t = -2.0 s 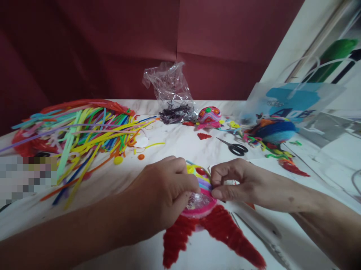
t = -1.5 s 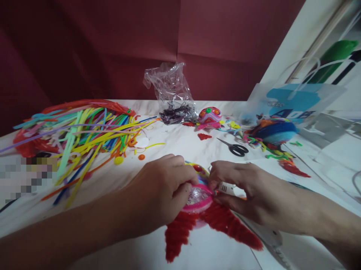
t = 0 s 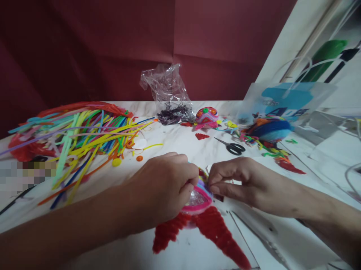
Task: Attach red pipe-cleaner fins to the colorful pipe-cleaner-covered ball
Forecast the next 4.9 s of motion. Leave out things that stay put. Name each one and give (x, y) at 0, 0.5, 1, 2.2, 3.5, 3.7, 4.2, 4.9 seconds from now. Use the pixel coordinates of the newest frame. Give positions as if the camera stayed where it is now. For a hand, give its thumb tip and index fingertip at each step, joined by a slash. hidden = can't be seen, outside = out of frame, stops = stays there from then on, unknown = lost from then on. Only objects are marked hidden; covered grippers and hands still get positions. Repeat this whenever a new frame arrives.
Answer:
striped pipe-cleaner ball with red fins: (198, 195) (195, 194) (195, 195) (174, 186) (171, 185) (170, 185) (172, 188) (177, 189)
left hand: (186, 181)/(186, 192) (182, 179)/(184, 189) (185, 180)/(186, 191) (162, 182)/(172, 189) (162, 180)/(160, 185) (161, 181)/(161, 186) (155, 181)/(152, 191) (160, 187)/(162, 191)
right hand: (210, 189)/(216, 201) (215, 196)/(204, 204) (210, 206)/(217, 219) (179, 186)/(178, 168) (181, 184)/(178, 170) (179, 187)/(181, 176) (178, 190)/(181, 179) (181, 194)/(180, 173)

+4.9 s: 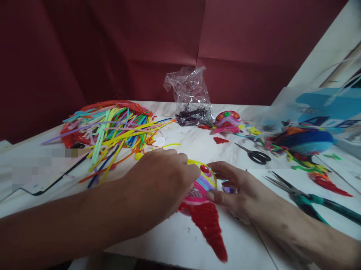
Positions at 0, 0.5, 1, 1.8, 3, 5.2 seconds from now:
left hand: (186, 180)/(187, 185) (191, 178)/(188, 180) (183, 177)/(181, 186) (186, 184)/(186, 190) (185, 180)/(182, 190) (190, 168)/(196, 174)
right hand: (205, 191)/(202, 172) (204, 186)/(201, 169) (207, 192)/(203, 169) (207, 198)/(196, 175) (208, 196)/(197, 178) (225, 137)/(230, 140)

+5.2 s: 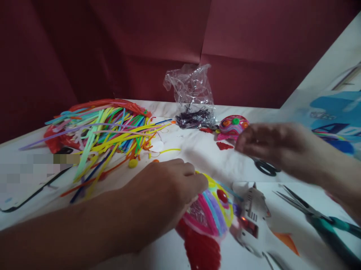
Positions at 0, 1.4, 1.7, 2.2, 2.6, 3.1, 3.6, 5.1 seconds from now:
striped pipe-cleaner ball with red fins: (208, 208) (207, 213) (210, 215) (210, 217) (210, 218) (206, 211) (197, 199) (205, 202)
left hand: (192, 191)/(200, 198) (201, 200)/(196, 211) (202, 213)/(201, 222) (202, 209)/(199, 221) (202, 209)/(200, 226) (193, 200)/(190, 213) (183, 193)/(176, 203) (193, 198)/(198, 214)
right hand: (235, 148)/(241, 154) (226, 224)/(226, 237) (223, 228)/(232, 239) (225, 221)/(233, 237) (226, 231)/(233, 242) (235, 236)/(226, 243) (228, 230)/(203, 217) (225, 220)/(212, 215)

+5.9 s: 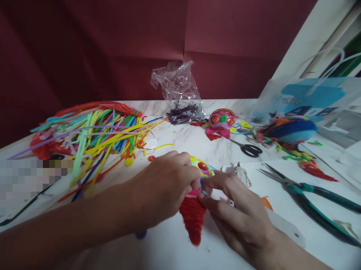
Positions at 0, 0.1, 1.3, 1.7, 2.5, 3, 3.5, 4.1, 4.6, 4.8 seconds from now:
striped pipe-cleaner ball with red fins: (199, 182) (200, 181) (196, 175) (192, 173) (193, 175) (190, 174) (192, 175) (193, 176) (195, 177) (197, 178)
left hand: (186, 182)/(194, 194) (187, 180)/(193, 192) (191, 169)/(198, 168) (192, 167)/(199, 160) (190, 169)/(196, 166) (187, 168)/(192, 164) (190, 169)/(197, 166) (188, 163)/(192, 166) (191, 165)/(184, 170) (190, 165)/(183, 171)
right hand: (217, 201)/(201, 205) (217, 201)/(202, 205) (212, 184)/(209, 191) (210, 183)/(207, 189) (197, 183)/(197, 157) (195, 183)/(190, 158) (200, 186)/(195, 165) (197, 179)/(196, 163) (197, 180)/(201, 169) (198, 180)/(200, 169)

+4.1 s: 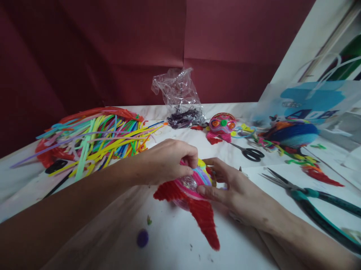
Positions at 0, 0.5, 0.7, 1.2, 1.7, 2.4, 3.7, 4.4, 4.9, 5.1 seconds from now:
striped pipe-cleaner ball with red fins: (194, 182) (197, 183) (198, 184) (198, 184) (197, 184) (195, 186) (198, 194) (195, 190) stops
left hand: (189, 169)/(193, 172) (192, 170)/(185, 176) (191, 171)/(184, 177) (188, 170)/(183, 177) (186, 170)/(187, 180) (181, 173)/(183, 181) (186, 177)/(190, 183) (181, 173)/(183, 181) (184, 179)/(185, 184) (199, 182)/(196, 157)
right hand: (198, 185)/(197, 168) (199, 187)/(202, 175) (199, 186)/(201, 174) (200, 186)/(205, 178) (200, 187)/(211, 181) (200, 184)/(211, 184) (201, 183)/(211, 184) (203, 177)/(209, 181) (205, 179)/(208, 178) (196, 180)/(194, 168)

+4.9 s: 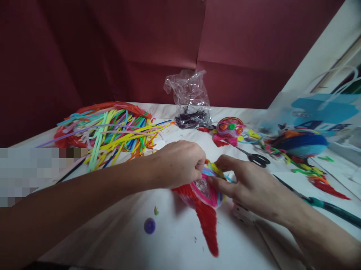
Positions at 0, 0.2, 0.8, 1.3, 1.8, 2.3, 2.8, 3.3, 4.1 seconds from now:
striped pipe-cleaner ball with red fins: (205, 186) (203, 184) (199, 180) (197, 178) (198, 178) (197, 178) (197, 179) (198, 179) (193, 172)
left hand: (196, 173)/(196, 178) (210, 177)/(207, 155) (200, 176)/(205, 166) (198, 177)/(203, 165) (200, 176)/(204, 165) (200, 176)/(206, 166) (202, 179)/(206, 166) (202, 178)/(207, 166) (192, 167)/(200, 157)
right hand: (214, 176)/(216, 176) (206, 175)/(203, 166) (209, 184)/(201, 164) (202, 184)/(197, 162) (204, 178)/(199, 168) (208, 178)/(200, 168) (205, 178)/(199, 167) (203, 175)/(201, 169) (203, 180)/(202, 168)

